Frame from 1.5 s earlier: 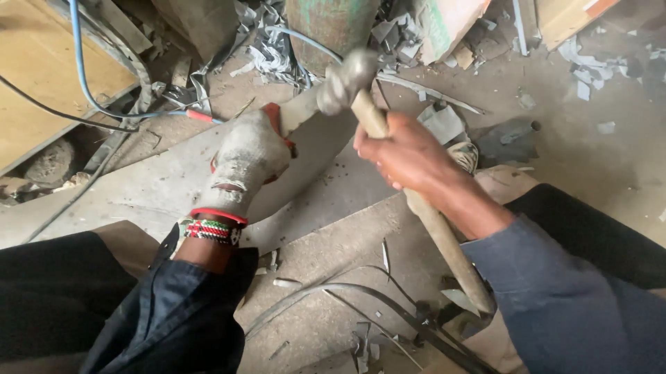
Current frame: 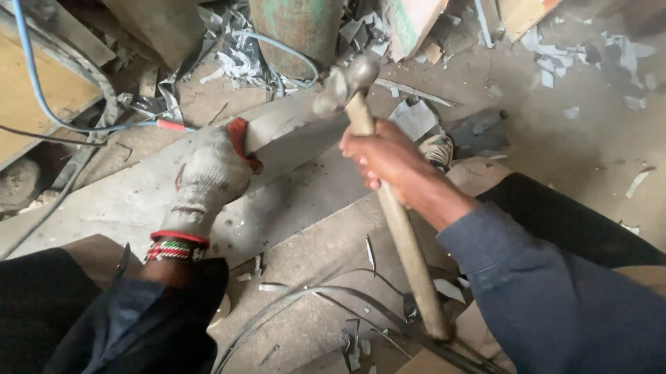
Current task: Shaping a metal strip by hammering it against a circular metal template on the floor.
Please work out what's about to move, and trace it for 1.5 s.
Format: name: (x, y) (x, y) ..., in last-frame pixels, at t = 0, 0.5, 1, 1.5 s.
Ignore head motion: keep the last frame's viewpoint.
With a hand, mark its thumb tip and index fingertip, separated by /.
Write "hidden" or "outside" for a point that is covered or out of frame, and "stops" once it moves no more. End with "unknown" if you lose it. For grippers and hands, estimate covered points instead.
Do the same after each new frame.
ball-peen hammer with wooden handle: (387, 187) (368, 189) (339, 172) (574, 104)
round metal disc with strip rim: (283, 145) (284, 143) (279, 140) (249, 141)
left hand: (256, 162)/(248, 142) (269, 156)/(254, 125) (267, 157)/(251, 131) (219, 160)/(202, 135)
right hand: (350, 142)/(349, 147) (322, 159)/(329, 157) (314, 180)/(320, 182) (544, 41)/(524, 44)

